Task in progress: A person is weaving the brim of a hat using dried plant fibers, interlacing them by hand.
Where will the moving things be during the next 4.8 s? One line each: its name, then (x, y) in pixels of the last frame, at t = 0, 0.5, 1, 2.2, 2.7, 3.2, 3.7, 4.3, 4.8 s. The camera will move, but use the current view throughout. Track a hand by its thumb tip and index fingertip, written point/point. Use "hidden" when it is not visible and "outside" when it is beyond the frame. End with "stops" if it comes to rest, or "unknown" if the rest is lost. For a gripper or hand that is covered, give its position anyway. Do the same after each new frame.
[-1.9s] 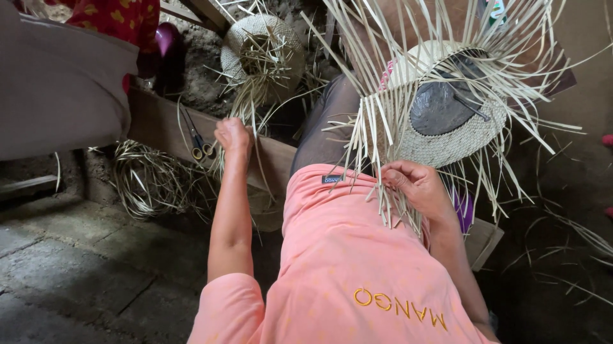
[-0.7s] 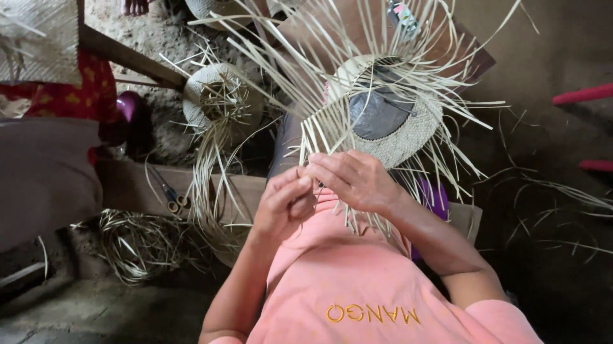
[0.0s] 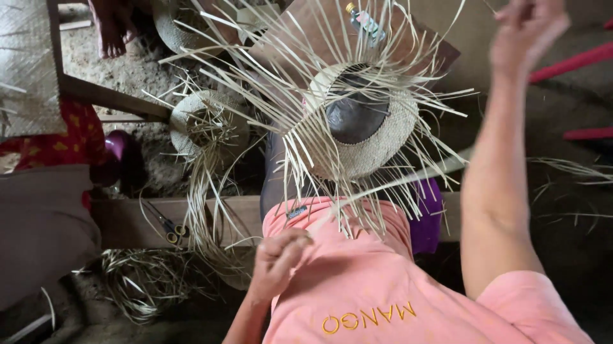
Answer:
long dried fiber strand: (407, 179) (419, 146) (315, 230) (326, 140) (302, 106) (315, 86) (265, 102) (243, 119) (270, 137)
left hand: (303, 239)/(313, 243) (329, 194)/(336, 199) (329, 172)/(334, 179) (269, 176)/(299, 160) (208, 119)/(212, 115) (318, 95)/(313, 98) (229, 6)/(246, 14) (182, 95)/(197, 96) (243, 138)/(248, 136)
right hand: (513, 6)/(484, 19) (355, 169)/(342, 175) (344, 166)/(334, 159) (480, 109)/(468, 93) (397, 94)/(392, 100) (354, 110)/(348, 113) (326, 106)/(324, 107) (307, 117)/(315, 117) (311, 114)/(321, 113)

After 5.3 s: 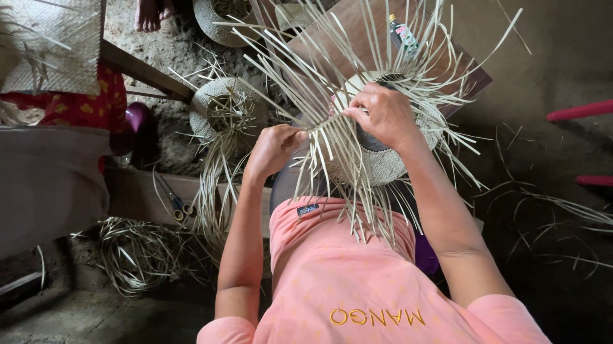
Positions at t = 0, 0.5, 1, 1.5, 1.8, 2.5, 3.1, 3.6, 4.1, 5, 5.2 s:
long dried fiber strand: (324, 122) (339, 112) (371, 103) hidden hidden hidden hidden hidden hidden hidden hidden
left hand: (304, 137)/(304, 136) (309, 134)/(310, 136) (307, 133)/(305, 147) (310, 136)/(309, 135) (309, 133)/(310, 135) (312, 133)/(315, 138) (305, 136)/(311, 131) (311, 135)/(317, 133) (310, 135)/(315, 135) (316, 131)/(318, 139) (318, 128)/(319, 138)
right hand: (343, 113)/(353, 112) (383, 86)/(387, 93) (526, 50)/(514, 31) (359, 146)/(348, 106) (310, 128)/(308, 129) (323, 124)/(320, 124) (324, 121)/(323, 125) (320, 138)/(317, 137) (319, 131)/(317, 131) (323, 135)/(321, 127) (324, 136)/(321, 133)

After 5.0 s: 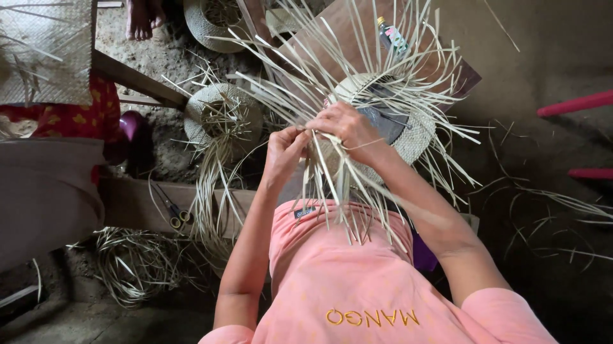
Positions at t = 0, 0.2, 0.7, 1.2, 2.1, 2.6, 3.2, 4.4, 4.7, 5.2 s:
left hand: (310, 134)/(313, 142) (312, 130)/(313, 140) (314, 130)/(313, 142) (319, 132)/(319, 138) (319, 128)/(317, 135) (328, 123)/(325, 132) (328, 122)/(326, 131) (331, 119)/(332, 125) (336, 120)/(331, 127) (340, 115)/(336, 125)
right hand: (317, 138)/(314, 129) (318, 139)/(315, 136) (317, 129)/(322, 129) (320, 123)/(317, 121) (321, 125)/(330, 122) (327, 117)/(326, 114) (334, 124)/(331, 121) (343, 115)/(339, 121) (340, 112)/(341, 110) (344, 115)/(339, 116)

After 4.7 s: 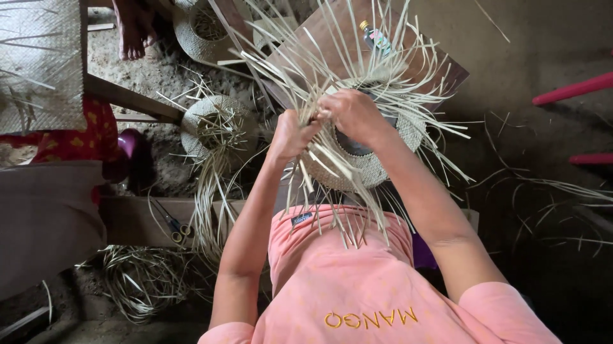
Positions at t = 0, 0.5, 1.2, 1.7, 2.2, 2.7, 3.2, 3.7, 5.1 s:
partly woven straw hat: (365, 133) (366, 133) (366, 133) (367, 133) (370, 131) (368, 132) (379, 131) (375, 132) (370, 134)
left hand: (322, 127)/(319, 134) (326, 122)/(323, 132) (327, 122)/(322, 125) (330, 113)/(321, 127) (329, 114)/(330, 116) (337, 112)/(329, 114) (332, 117)/(330, 117) (340, 115)/(334, 120) (330, 116)/(330, 120)
right hand: (328, 118)/(328, 116) (332, 121)/(327, 121) (341, 112)/(333, 115) (330, 150)/(338, 150) (332, 118)/(346, 120) (353, 144)/(349, 134) (423, 203)/(421, 202) (421, 193)/(420, 192) (411, 211)/(414, 215)

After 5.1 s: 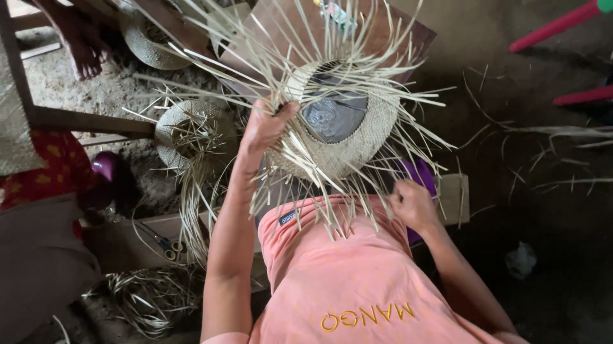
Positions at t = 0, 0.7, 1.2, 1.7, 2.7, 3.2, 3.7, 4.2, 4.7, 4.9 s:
left hand: (294, 108)/(294, 111) (265, 113)/(269, 122) (254, 149)/(254, 151) (254, 147)/(256, 150) (256, 145)/(257, 161) (260, 145)/(263, 146) (256, 143)/(258, 142) (260, 144)/(262, 145) (257, 146)/(259, 140) (257, 149)/(260, 140)
right hand: (395, 189)/(399, 192) (257, 170)/(256, 171) (264, 146)/(263, 143) (274, 126)/(280, 125) (286, 95)/(292, 82) (283, 113)/(282, 106) (288, 126)/(281, 109) (258, 137)/(265, 132) (266, 132)/(261, 134) (271, 128)/(265, 132)

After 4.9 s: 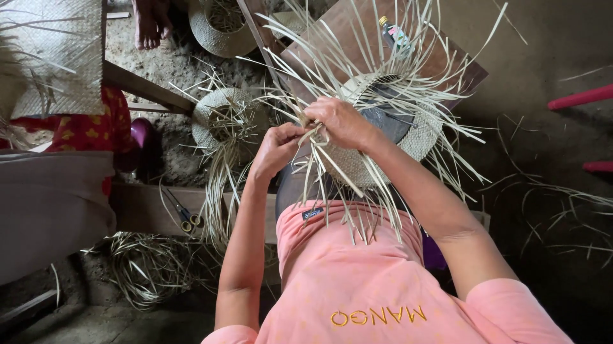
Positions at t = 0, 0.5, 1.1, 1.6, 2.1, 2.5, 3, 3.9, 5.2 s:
left hand: (307, 141)/(312, 133) (304, 136)/(305, 131) (307, 136)/(314, 136) (311, 135)/(315, 134) (315, 134)/(317, 136) (324, 132)/(324, 136) (325, 129)/(324, 136) (324, 126)/(321, 136) (334, 122)/(335, 123)
right hand: (322, 125)/(317, 128) (323, 127)/(317, 128) (316, 137)/(314, 137) (315, 134)/(317, 132) (316, 128)/(321, 124) (318, 125)/(319, 121) (325, 124)/(326, 123) (325, 118)/(331, 115) (338, 117)/(345, 116)

